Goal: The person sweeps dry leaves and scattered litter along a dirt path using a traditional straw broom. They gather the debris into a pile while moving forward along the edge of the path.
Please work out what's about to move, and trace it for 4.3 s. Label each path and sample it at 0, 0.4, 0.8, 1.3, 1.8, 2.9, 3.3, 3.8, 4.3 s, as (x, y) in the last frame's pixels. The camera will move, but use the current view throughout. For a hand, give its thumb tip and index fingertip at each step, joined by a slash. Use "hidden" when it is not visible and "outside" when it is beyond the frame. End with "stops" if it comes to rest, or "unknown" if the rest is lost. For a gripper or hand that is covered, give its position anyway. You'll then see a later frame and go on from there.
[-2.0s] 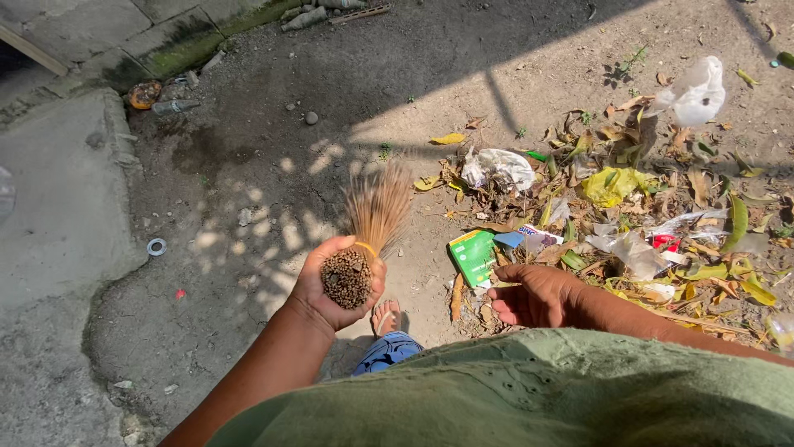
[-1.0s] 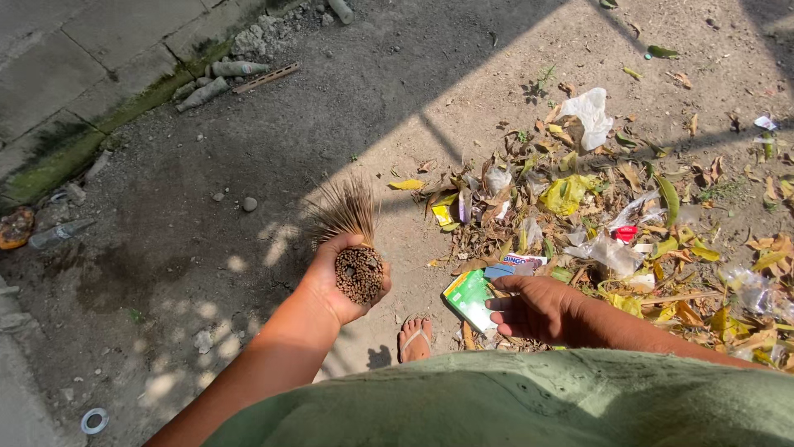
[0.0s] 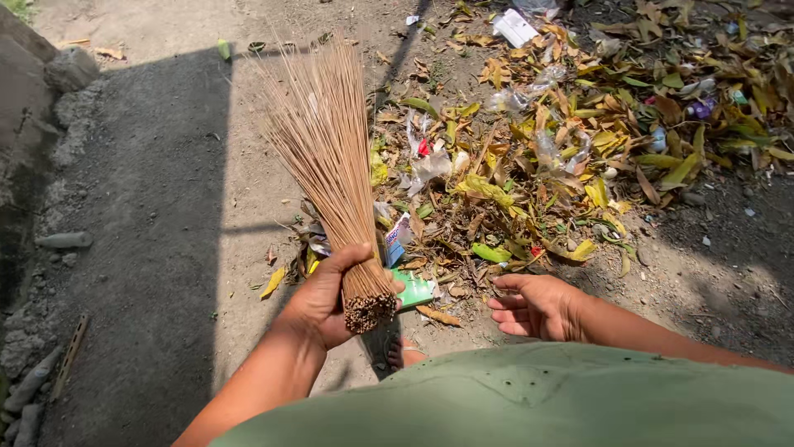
straw broom: (337, 186) (511, 274) (584, 336) (444, 223) (473, 248) (512, 297) (499, 188) (600, 276) (630, 189)
green cardboard box: (413, 289) (413, 289) (413, 289) (399, 288) (328, 215) stops
small blue card: (393, 255) (393, 255) (393, 255) (384, 254) (373, 254) (271, 190) (232, 166) stops
pile of dry leaves and litter: (521, 168) (521, 168) (521, 168) (505, 166) (474, 162) (486, 153) (540, 141) (591, 140) (656, 137)
left hand: (364, 244)/(377, 253) (515, 319)/(513, 323) (589, 346)/(590, 369) (438, 224)/(436, 232) (474, 275)/(473, 290) (513, 291)/(504, 304) (510, 242)/(508, 255) (599, 258)/(594, 274) (645, 225)/(640, 239)
right hand: (495, 282)/(497, 299) (592, 346)/(589, 362) (624, 379)/(613, 392) (606, 385)/(598, 398) (571, 359)/(563, 376) (588, 369)/(580, 381) (634, 365)/(618, 377) (702, 350)/(693, 357) (742, 350)/(725, 359)

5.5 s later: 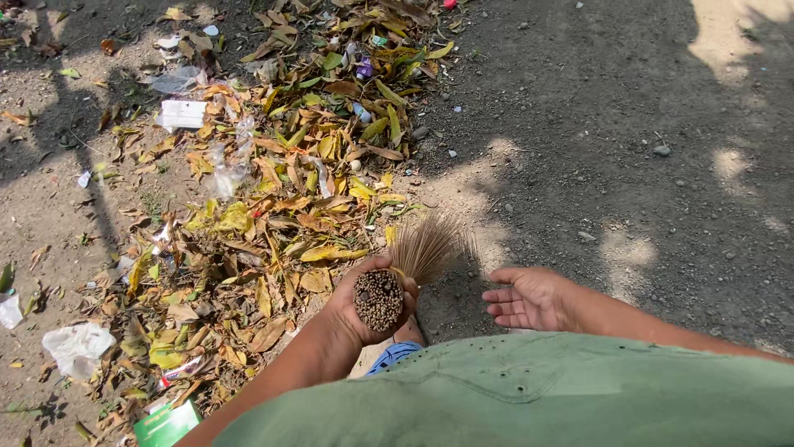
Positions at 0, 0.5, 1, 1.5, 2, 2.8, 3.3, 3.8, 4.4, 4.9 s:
straw broom: (403, 271) (249, 194) (377, 198) (301, 146) (335, 142) (284, 158) (311, 156) (256, 69) (381, 83) (425, 46)
pile of dry leaves and litter: (267, 223) (241, 154) (239, 146) (230, 127) (246, 119) (212, 125) (220, 126) (239, 91) (292, 42) (292, 42)
left hand: (388, 258)/(396, 274) (297, 196)/(307, 203) (364, 180)/(361, 190) (335, 166)/(341, 177) (334, 145)/(338, 149) (287, 156)/(293, 164) (306, 144)/(305, 151) (300, 95)/(307, 106) (377, 81)/(385, 94) (420, 50)/(427, 65)
right hand: (492, 276)/(492, 285) (463, 229)/(465, 238) (466, 220)/(466, 238) (459, 211)/(459, 226) (472, 211)/(469, 231) (436, 196)/(439, 211) (425, 184)/(426, 201) (426, 135)/(430, 149) (479, 94)/(480, 107) (482, 82)/(483, 97)

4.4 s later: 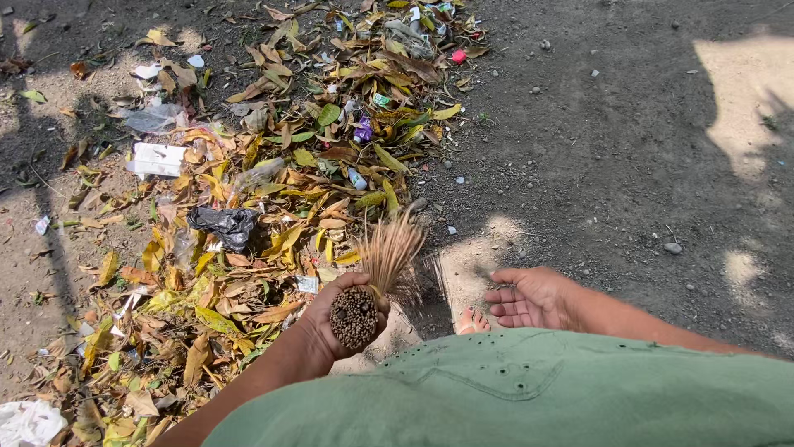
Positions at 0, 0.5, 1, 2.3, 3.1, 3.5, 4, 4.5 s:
straw broom: (376, 276) (434, 255) (416, 216) (491, 194) (479, 149) (311, 53) (441, 66) outside
purple and green milk pouch: (362, 129) (362, 129) (362, 129) (362, 129) (362, 129) (374, 39) (369, 7) outside
pile of dry leaves and litter: (261, 223) (261, 223) (287, 194) (309, 152) (309, 152) (311, 87) (301, 34) outside
left hand: (371, 275)/(380, 290) (427, 261)/(435, 282) (434, 248)/(436, 257) (481, 182)/(485, 195) (469, 138)/(475, 150) (352, 72)/(357, 80) (437, 62)/(443, 72) (340, 26)/(350, 31)
right hand: (493, 278)/(492, 289) (497, 260)/(497, 276) (516, 258)/(514, 276) (563, 223)/(559, 244) (554, 187)/(550, 206) (525, 143)/(522, 160) (503, 100)/(502, 119) (511, 92)/(511, 110)

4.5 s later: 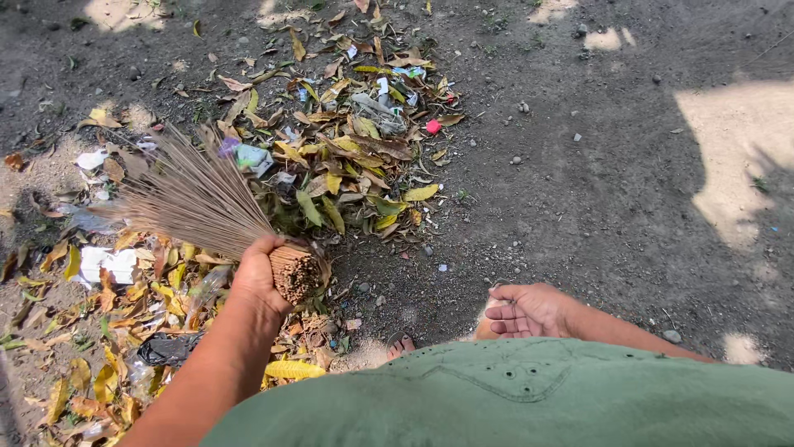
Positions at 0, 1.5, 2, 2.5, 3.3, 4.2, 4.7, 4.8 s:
straw broom: (221, 217) (475, 188) (377, 118) (483, 165) (521, 106) (467, 63) (391, 30) (426, 20)
purple and green milk pouch: (244, 154) (212, 138) stops
pile of dry leaves and litter: (236, 242) (326, 165) (346, 129) (371, 139) (365, 99) (352, 10) (337, 3) outside
left hand: (281, 236)/(294, 239) (458, 174)/(469, 183) (418, 142)/(424, 150) (467, 147)/(475, 153) (510, 102)/(518, 110) (465, 60)/(472, 69) (427, 45)/(430, 54) (452, 33)/(455, 42)
right hand: (491, 292)/(492, 311) (542, 199)/(542, 215) (561, 190)/(560, 208) (571, 169)/(573, 186) (569, 144)/(569, 162) (533, 106)/(534, 123) (538, 90)/(538, 106) (537, 83)/(537, 100)

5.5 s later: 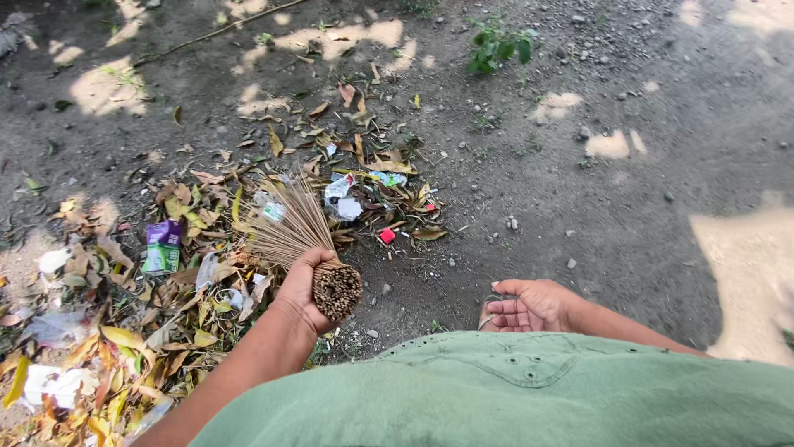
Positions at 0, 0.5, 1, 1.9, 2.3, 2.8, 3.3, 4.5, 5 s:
straw broom: (308, 242) (492, 212) (400, 178) (388, 135) (503, 142) (380, 78) (432, 87) (356, 13) outside
pile of dry leaves and litter: (198, 286) (293, 235) (311, 213) (317, 189) (321, 156) (289, 115) (278, 104) (271, 29) outside
left hand: (331, 249)/(334, 256) (476, 204)/(486, 217) (426, 184)/(434, 193) (416, 141)/(423, 146) (489, 133)/(498, 143) (412, 94)/(418, 100) (425, 81)/(431, 86) (370, 19)/(375, 25) outside
right hand: (493, 286)/(491, 305) (545, 220)/(546, 239) (550, 209)/(550, 228) (560, 194)/(559, 211) (553, 166)/(551, 185) (509, 132)/(509, 148) (515, 115)/(515, 133) (499, 83)/(497, 95) (521, 22)/(523, 34)

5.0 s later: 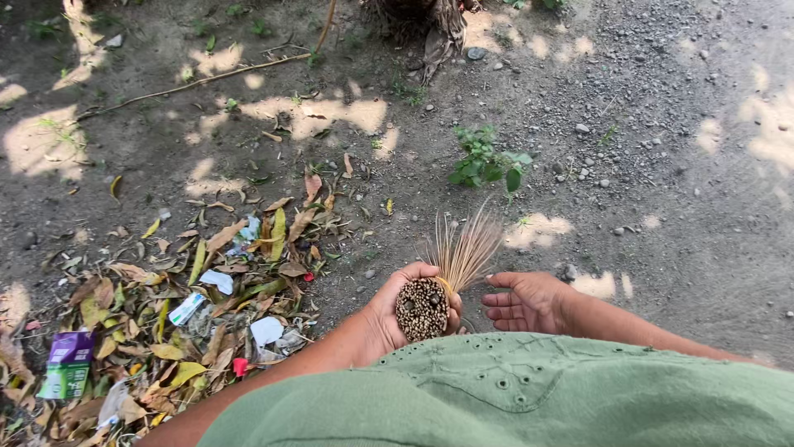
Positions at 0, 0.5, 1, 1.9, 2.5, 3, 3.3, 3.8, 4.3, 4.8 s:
straw broom: (447, 276) (359, 223) (454, 237) (494, 214) (511, 318) (270, 331) (352, 281) (267, 275) (376, 159) (305, 201)
pile of dry leaves and litter: (180, 323) (210, 292) (207, 285) (207, 285) (207, 285) outside outside outside (27, 345) (18, 359)
left hand: (434, 270)/(446, 289) (348, 218)/(356, 226) (432, 225)/(447, 243) (499, 227)/(501, 288) (258, 345)/(259, 359) (235, 347)/(240, 360) (217, 350)/(226, 362) (179, 349)/(189, 360) (259, 224)/(266, 238) (246, 248)/(252, 257)
right hand: (488, 279)/(489, 290) (503, 253)/(503, 272) (504, 242)/(502, 259) (508, 228)/(487, 248) (493, 320)/(494, 328) (308, 373)/(314, 376) (359, 313)/(366, 319) (286, 286)/(294, 298) (386, 181)/(392, 189) (322, 221)/(329, 227)

